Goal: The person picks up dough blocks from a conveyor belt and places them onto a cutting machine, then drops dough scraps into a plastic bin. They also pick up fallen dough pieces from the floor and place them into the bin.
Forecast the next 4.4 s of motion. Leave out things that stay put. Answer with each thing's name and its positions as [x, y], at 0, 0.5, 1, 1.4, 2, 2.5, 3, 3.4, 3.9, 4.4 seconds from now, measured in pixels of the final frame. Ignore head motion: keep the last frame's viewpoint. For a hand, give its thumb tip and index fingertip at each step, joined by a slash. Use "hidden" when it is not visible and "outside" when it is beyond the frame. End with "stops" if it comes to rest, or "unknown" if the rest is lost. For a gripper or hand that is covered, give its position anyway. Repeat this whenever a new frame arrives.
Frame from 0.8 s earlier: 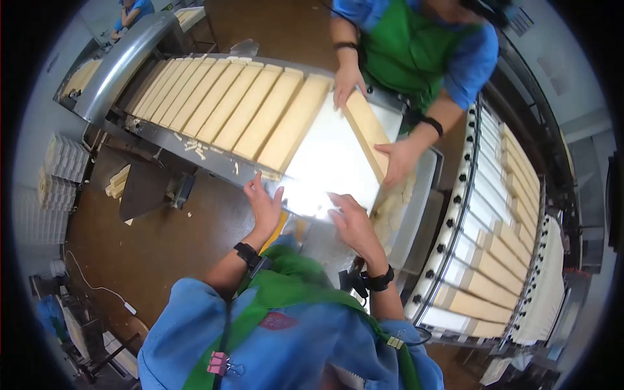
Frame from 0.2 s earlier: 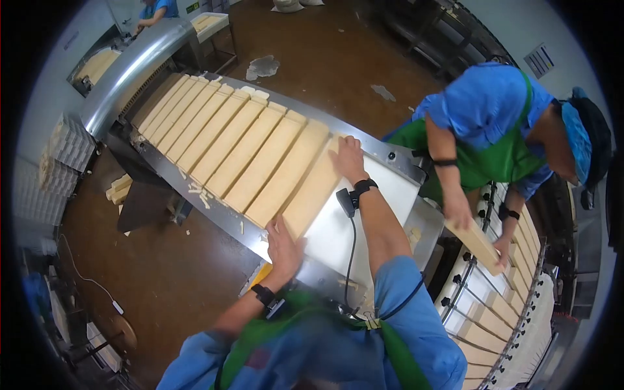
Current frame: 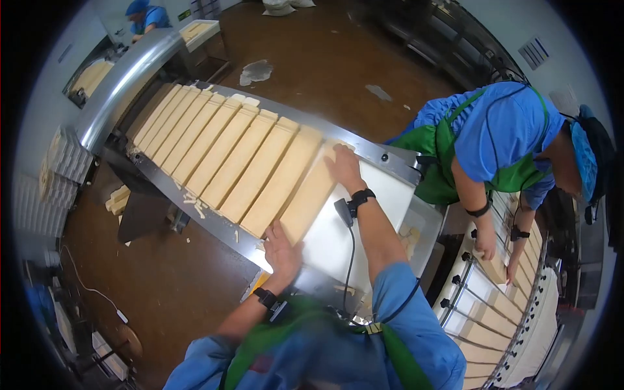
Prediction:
long dough block: [310, 195] [375, 236] [462, 355] outside outside outside outside hidden hidden hidden
long dough block: [258, 171] [258, 171] [258, 171] [258, 171] [258, 171] [258, 171] [258, 171] [291, 185] [292, 185] [335, 220]
left hand: [301, 245]/[276, 222] [321, 253]/[320, 217] [408, 332]/[434, 317] outside/[425, 387] [420, 387]/[437, 371] [422, 350]/[433, 334] [314, 278]/[311, 266] [275, 236]/[252, 218] [278, 234]/[255, 213] [304, 246]/[298, 212]
right hand: [325, 159]/[334, 149] [395, 217]/[405, 219] [467, 351]/[471, 355] [455, 389]/[452, 388] [424, 388]/[440, 385] [415, 384]/[437, 380] [380, 316]/[386, 292] [299, 170]/[307, 152] [305, 149]/[316, 144] [372, 208]/[379, 206]

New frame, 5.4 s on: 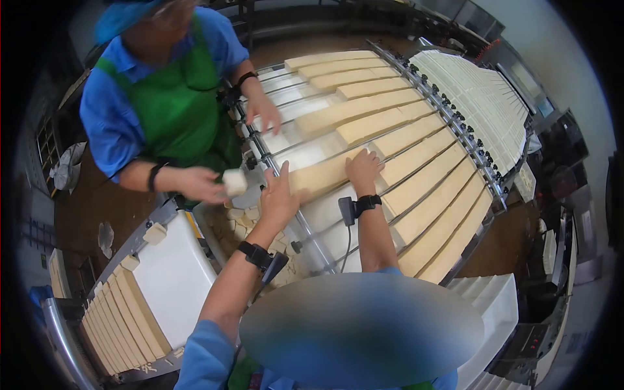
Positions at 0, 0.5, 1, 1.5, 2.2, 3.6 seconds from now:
long dough block: [327, 174] [334, 169] [344, 170] stops
long dough block: [128, 319] [128, 319] [128, 319] [142, 313] [149, 304] [327, 208]
left hand: [304, 196]/[287, 167] [290, 196]/[281, 177] [208, 309]/[205, 301] [154, 356]/[145, 362] [154, 346]/[138, 349] [299, 254]/[286, 219]
right hand: [348, 159]/[362, 154] [298, 198]/[299, 175] [232, 238]/[231, 227] [134, 349]/[127, 338] [118, 294]/[115, 284] [360, 176]/[369, 175]

